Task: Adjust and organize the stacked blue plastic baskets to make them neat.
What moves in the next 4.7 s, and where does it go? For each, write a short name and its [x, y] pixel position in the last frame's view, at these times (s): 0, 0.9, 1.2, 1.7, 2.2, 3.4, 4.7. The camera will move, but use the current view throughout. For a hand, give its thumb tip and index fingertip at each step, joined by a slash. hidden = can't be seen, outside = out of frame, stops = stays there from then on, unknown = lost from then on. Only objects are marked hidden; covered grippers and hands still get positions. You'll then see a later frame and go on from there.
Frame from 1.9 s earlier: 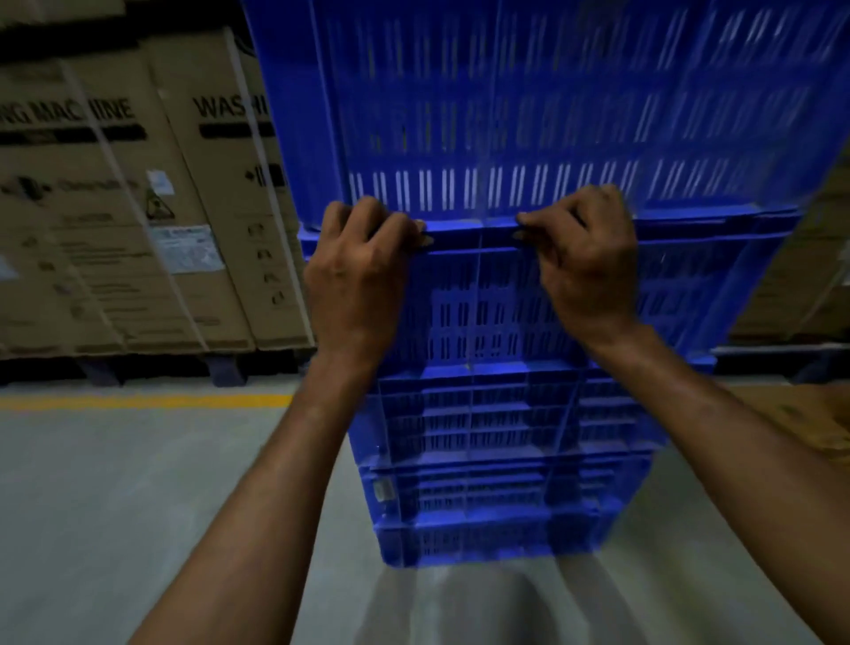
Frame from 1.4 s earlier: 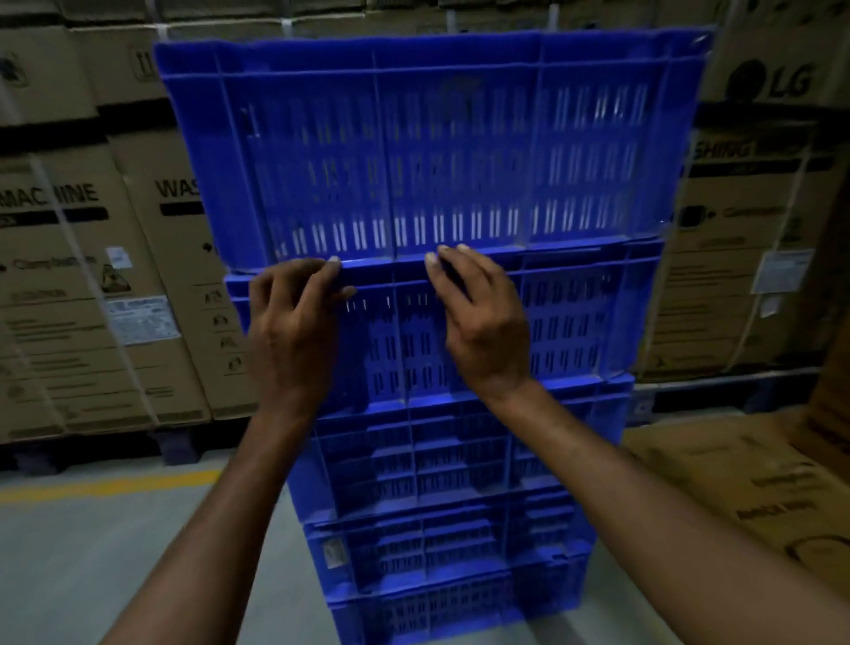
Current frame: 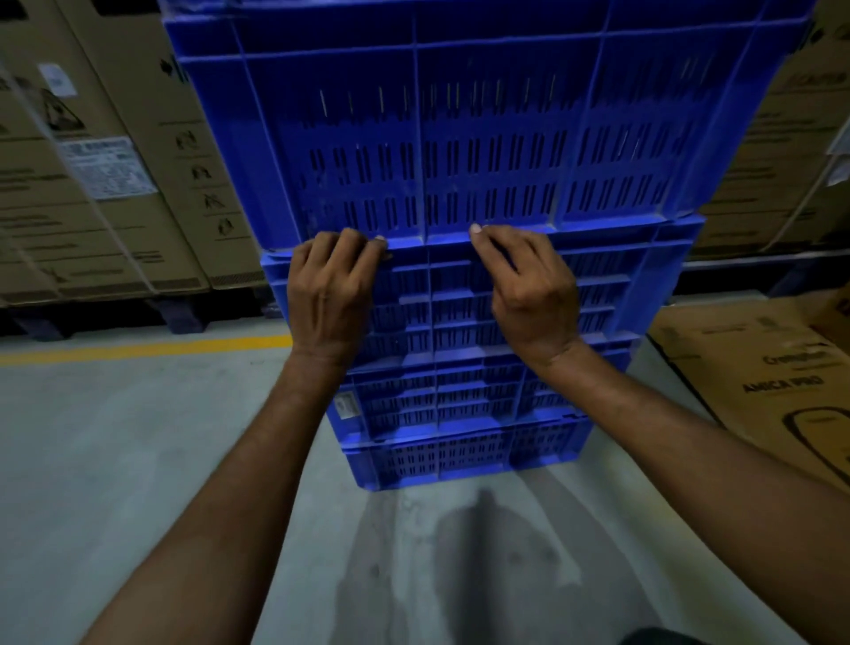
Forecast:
stack of blue plastic baskets: [471, 226] [460, 302] [460, 319] [457, 347] [459, 355] [458, 337] [458, 284]
left hand: [374, 242]/[366, 245] [383, 362]/[374, 374] [381, 386]/[379, 393] [388, 448]/[385, 433] [357, 447]/[330, 437] [413, 449]/[414, 433] [398, 448]/[403, 432]
right hand: [505, 248]/[490, 223] [476, 350]/[477, 351] [474, 367]/[477, 369] [468, 424]/[468, 424] [452, 431]/[457, 436] [494, 424]/[493, 423] [540, 431]/[540, 426]

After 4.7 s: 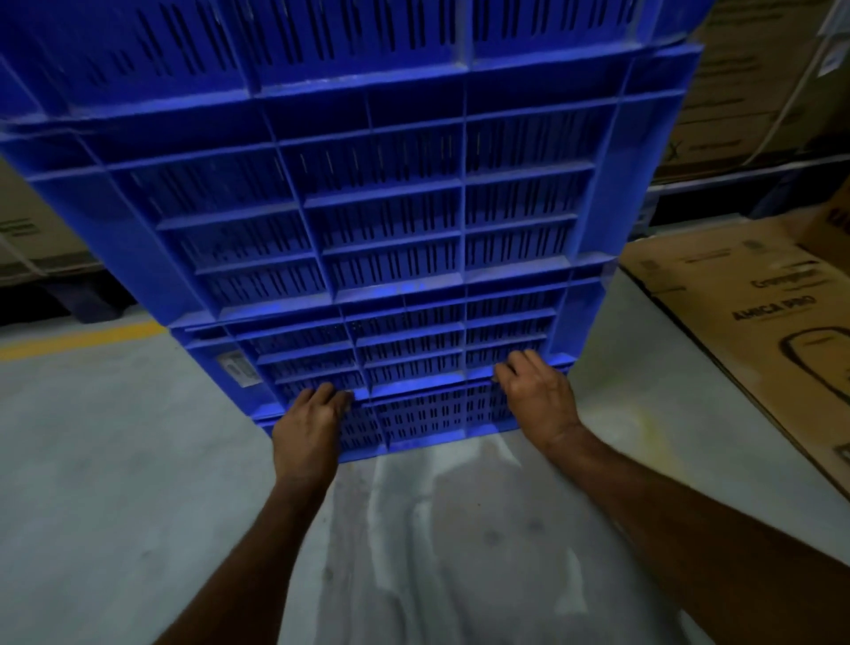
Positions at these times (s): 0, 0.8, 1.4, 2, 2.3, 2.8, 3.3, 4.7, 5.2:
stack of blue plastic baskets: [392, 213] [345, 52] outside outside outside hidden outside hidden hidden
left hand: [336, 427]/[341, 406] [374, 286]/[363, 276] [319, 76]/[299, 79] outside outside unknown
right hand: [511, 386]/[509, 380] [510, 267]/[505, 251] [494, 53]/[499, 58] outside outside unknown

